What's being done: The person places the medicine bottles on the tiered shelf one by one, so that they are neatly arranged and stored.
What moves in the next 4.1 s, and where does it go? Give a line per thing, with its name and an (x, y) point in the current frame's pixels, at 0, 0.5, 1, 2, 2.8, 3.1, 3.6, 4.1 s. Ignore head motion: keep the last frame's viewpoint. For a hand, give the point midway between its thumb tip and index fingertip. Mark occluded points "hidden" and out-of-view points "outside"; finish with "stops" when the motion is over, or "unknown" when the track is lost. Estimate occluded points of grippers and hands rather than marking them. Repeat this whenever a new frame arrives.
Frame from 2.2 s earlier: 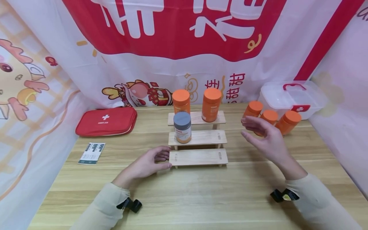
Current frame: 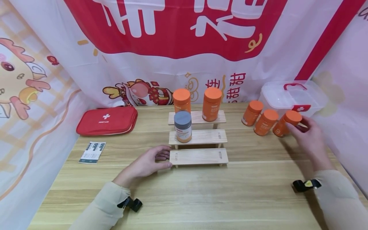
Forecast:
large orange bottle with B label: (286, 124) (286, 123) (287, 124) (292, 126) (295, 126) (291, 125) (278, 124) (260, 123)
right hand: (289, 117) (288, 117) (289, 117) (297, 120) (298, 120) (295, 119) (280, 118) (262, 117)

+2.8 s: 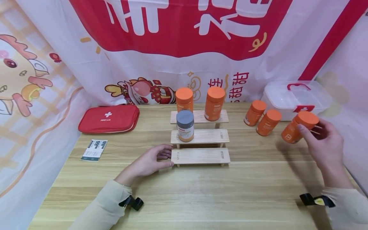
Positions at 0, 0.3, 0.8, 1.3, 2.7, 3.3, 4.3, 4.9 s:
large orange bottle with B label: (299, 127) (295, 126) (283, 125) (264, 124) (219, 125) (215, 126) stops
right hand: (302, 120) (299, 120) (284, 118) (265, 117) (220, 120) (215, 121) stops

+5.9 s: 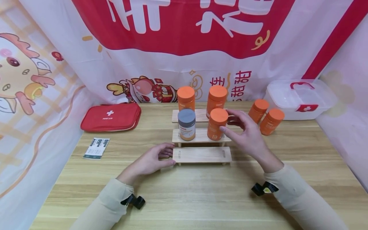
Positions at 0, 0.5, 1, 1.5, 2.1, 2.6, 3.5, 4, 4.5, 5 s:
small orange bottle: (271, 121) (271, 121) (271, 121) (271, 121) (271, 121) (271, 121) (271, 122) (274, 123) (273, 126) (265, 129)
right hand: (220, 118) (237, 119) (261, 123) (281, 120) (278, 116) (271, 114) (273, 113) (276, 115) (277, 118) (271, 122)

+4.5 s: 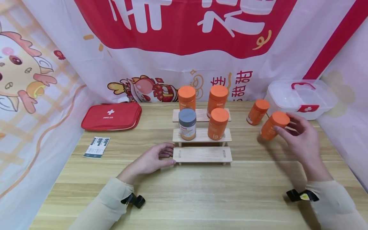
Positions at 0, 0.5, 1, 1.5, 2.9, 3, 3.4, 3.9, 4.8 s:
small orange bottle: (274, 126) (267, 129) (258, 132) (247, 138) (201, 147) (199, 146) (193, 145) (188, 145) (188, 145)
right hand: (277, 118) (271, 122) (263, 127) (249, 135) (202, 143) (199, 142) (192, 141) (187, 141) (186, 140)

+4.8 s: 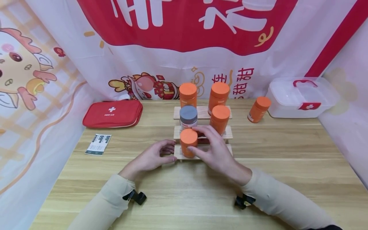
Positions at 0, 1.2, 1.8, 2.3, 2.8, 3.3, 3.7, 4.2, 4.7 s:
right hand: (188, 138) (226, 138) (256, 120) (265, 108) (263, 104) (261, 103) stops

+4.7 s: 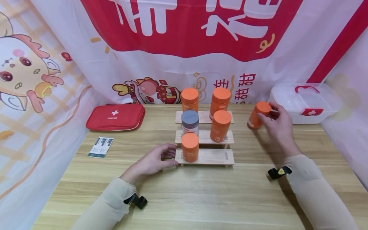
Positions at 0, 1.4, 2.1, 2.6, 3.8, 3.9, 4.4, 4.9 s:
orange bottle with white label patch: (259, 116) (260, 127) (252, 139) (239, 145) (220, 148) stops
right hand: (261, 106) (262, 120) (254, 132) (241, 139) (221, 143) stops

